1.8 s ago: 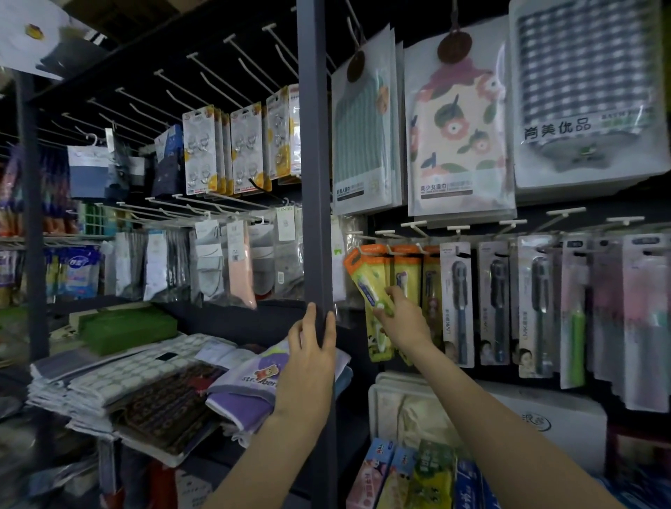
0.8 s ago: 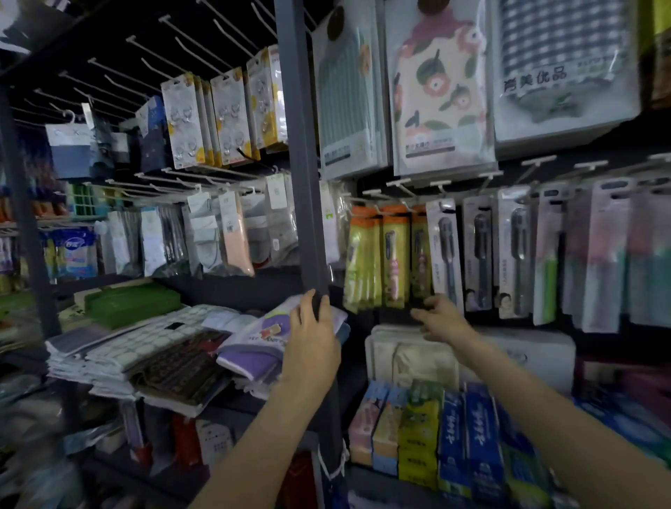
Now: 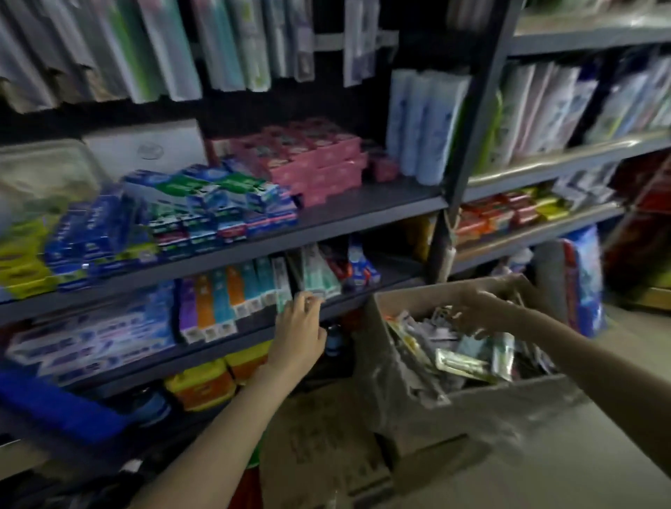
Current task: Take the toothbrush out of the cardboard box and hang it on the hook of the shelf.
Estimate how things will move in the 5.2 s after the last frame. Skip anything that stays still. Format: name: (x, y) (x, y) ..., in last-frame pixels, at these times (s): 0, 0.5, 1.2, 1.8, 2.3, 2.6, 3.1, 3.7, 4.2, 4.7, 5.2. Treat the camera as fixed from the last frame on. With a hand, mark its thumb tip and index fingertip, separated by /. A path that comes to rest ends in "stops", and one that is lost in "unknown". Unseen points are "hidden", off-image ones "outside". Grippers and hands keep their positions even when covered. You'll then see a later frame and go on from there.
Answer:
yellow toothbrush pack with green brush: (463, 365) (448, 350) (428, 340) (405, 322) (335, 315) (224, 354) (99, 322) (79, 242) outside outside outside
yellow toothbrush pack with teal back: (472, 345) (472, 345) (460, 353) (465, 328) (368, 329) (242, 352) (129, 319) (144, 244) (125, 119) outside outside
left hand: (322, 317)/(323, 292) (420, 337)/(416, 318) (413, 354)/(409, 340) (414, 341)/(407, 339) (357, 372)/(339, 361) (251, 411)/(224, 391) (120, 380)/(89, 368) (110, 276)/(90, 279) outside outside outside
right hand: (448, 335)/(456, 329) (465, 359)/(455, 345) (473, 329)/(473, 310) (461, 287)/(458, 288) (369, 285)/(376, 285) (233, 326)/(230, 325) (136, 284)/(115, 285) (139, 231)/(138, 230) (99, 94)/(101, 95) outside outside

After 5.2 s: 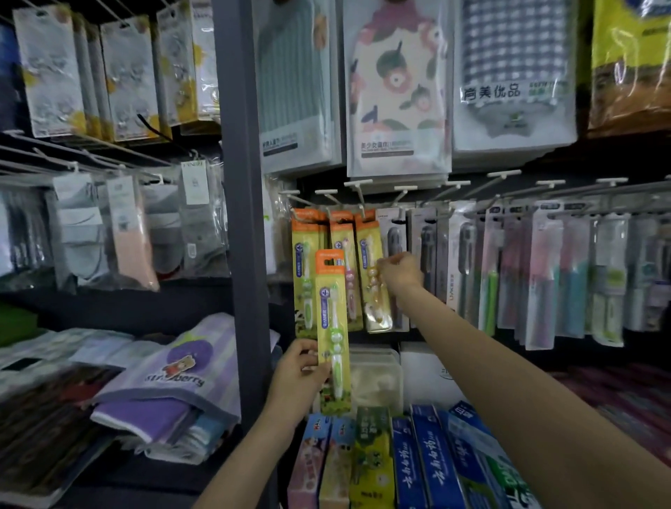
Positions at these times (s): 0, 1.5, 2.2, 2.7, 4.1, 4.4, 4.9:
yellow toothbrush pack with green brush: (332, 330) (324, 278) (306, 274) stops
yellow toothbrush pack with orange brush: outside outside outside outside outside outside (435, 372)
white toothbrush pack with gray brush: hidden hidden hidden hidden outside outside (595, 393)
left hand: (328, 361)/(326, 353) (269, 363)/(282, 351) outside outside outside outside (441, 412)/(435, 391)
right hand: (382, 258)/(386, 257) (329, 253)/(327, 250) outside outside outside outside (602, 414)/(587, 399)

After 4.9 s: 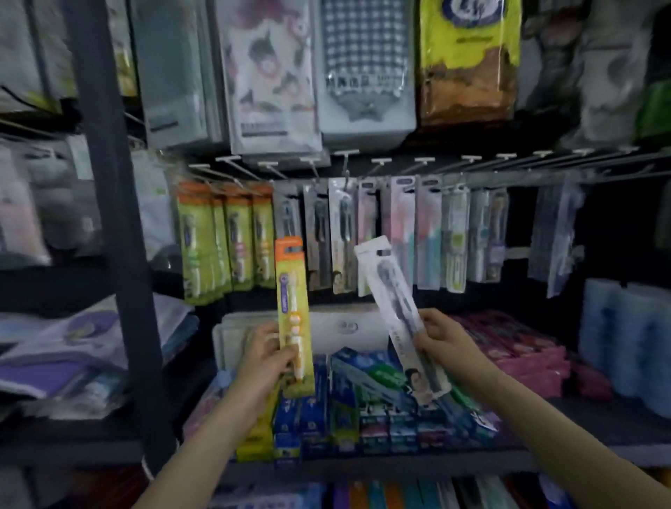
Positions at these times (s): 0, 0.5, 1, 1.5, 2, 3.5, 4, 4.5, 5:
yellow toothbrush pack with orange brush: (294, 316) (245, 299) (233, 294) (252, 261) (277, 242) hidden hidden hidden (266, 248)
white toothbrush pack with gray brush: (403, 320) (340, 251) (337, 247) (321, 242) stops
green and blue Darlie toothpaste box: hidden hidden hidden hidden hidden outside outside outside (452, 397)
left hand: (296, 345)/(292, 330) (250, 322)/(234, 287) (234, 320)/(221, 285) (244, 299)/(233, 261) (180, 296)/(180, 266) outside/(488, 497) outside outside (347, 456)/(350, 425)
right hand: (412, 337)/(403, 326) (344, 251)/(345, 235) (331, 250)/(344, 242) (251, 263)/(251, 264) (275, 227)/(282, 219) outside outside outside (488, 467)/(490, 416)

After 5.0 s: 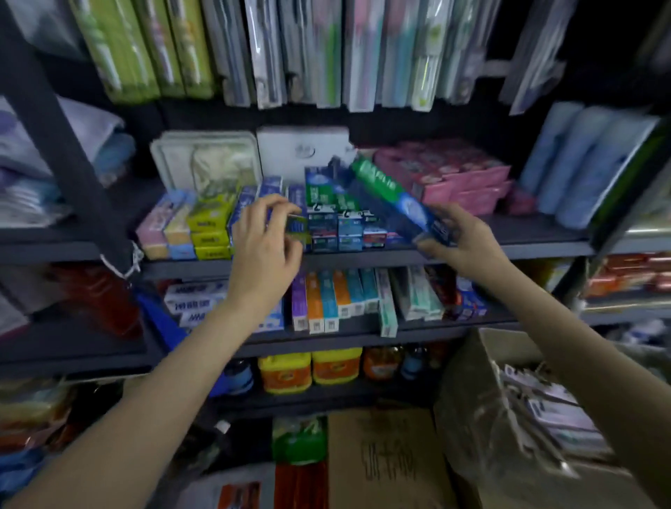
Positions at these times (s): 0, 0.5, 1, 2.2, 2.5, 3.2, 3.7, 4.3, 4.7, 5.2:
green and blue Darlie toothpaste box: (393, 199) (356, 193) stops
white toothbrush pack with gray brush: hidden hidden hidden (489, 346) (509, 306) (348, 188) (261, 113) (209, 87) (244, 79) (211, 45)
white toothbrush pack with brown brush: hidden hidden hidden (545, 389) (549, 318) (411, 199) (362, 88) (314, 24) (307, 29) (294, 21)
left hand: (288, 234)/(292, 212) (369, 271)/(375, 255) (502, 393)/(499, 370) (484, 340)/(482, 335) (503, 302)/(503, 296) (338, 180)/(345, 171) (245, 88)/(213, 59) (189, 78)/(170, 36) (225, 66)/(210, 25) (190, 33)/outside
right hand: (412, 245)/(423, 210) (455, 252)/(459, 242) (551, 427)/(560, 425) (543, 394)/(538, 366) (544, 319)/(542, 296) (418, 214)/(419, 181) (375, 92)/(371, 61) (320, 23)/outside (310, 61)/(317, 39) (335, 78)/(336, 48)

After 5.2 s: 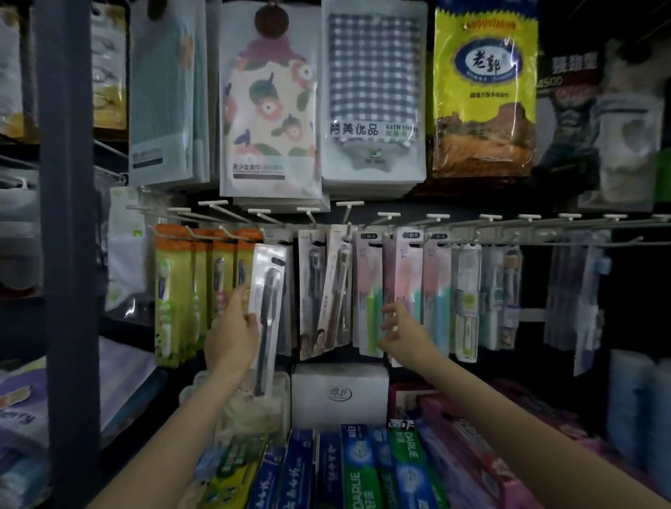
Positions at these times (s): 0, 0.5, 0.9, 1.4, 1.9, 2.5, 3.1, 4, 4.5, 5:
white toothbrush pack with gray brush: (265, 320) (312, 304) (316, 306) (319, 290) stops
pink toothbrush pack with green brush: hidden hidden hidden hidden hidden outside outside outside (349, 409) (320, 372)
pink toothbrush pack with green brush: hidden hidden hidden hidden outside outside outside outside (459, 377) (398, 304)
left hand: (249, 310)/(245, 280) (296, 298)/(283, 269) (301, 296)/(291, 262) outside outside outside outside outside (343, 412)/(348, 404) (314, 375)/(321, 365)
right hand: (379, 340)/(379, 311) (372, 349)/(371, 315) (400, 348)/(398, 316) outside/(631, 489) outside outside outside outside (434, 357)/(431, 342) (391, 290)/(397, 288)

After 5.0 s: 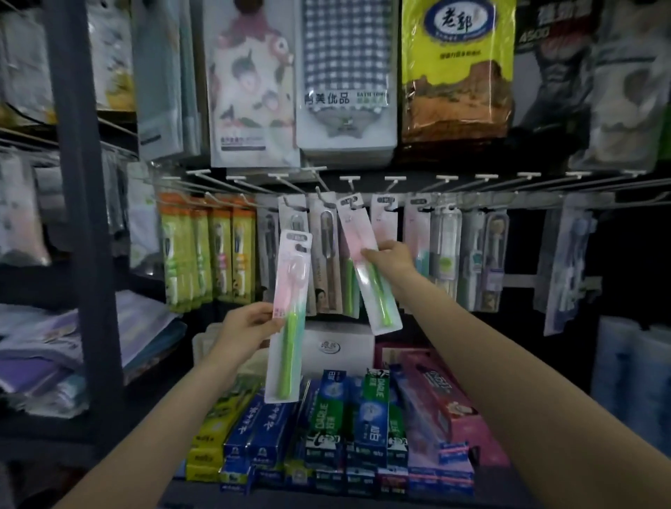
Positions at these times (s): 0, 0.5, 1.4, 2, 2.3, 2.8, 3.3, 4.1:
pink toothbrush pack with green brush: (288, 316) (347, 283) (350, 263) hidden hidden hidden hidden hidden
pink toothbrush pack with green brush: (369, 263) (357, 226) (357, 226) hidden hidden hidden hidden hidden
left hand: (283, 318)/(289, 311) (343, 286)/(338, 278) (340, 281)/(335, 261) outside outside outside outside outside
right hand: (361, 251)/(371, 250) (422, 287)/(422, 285) (484, 321)/(478, 324) outside outside outside outside outside

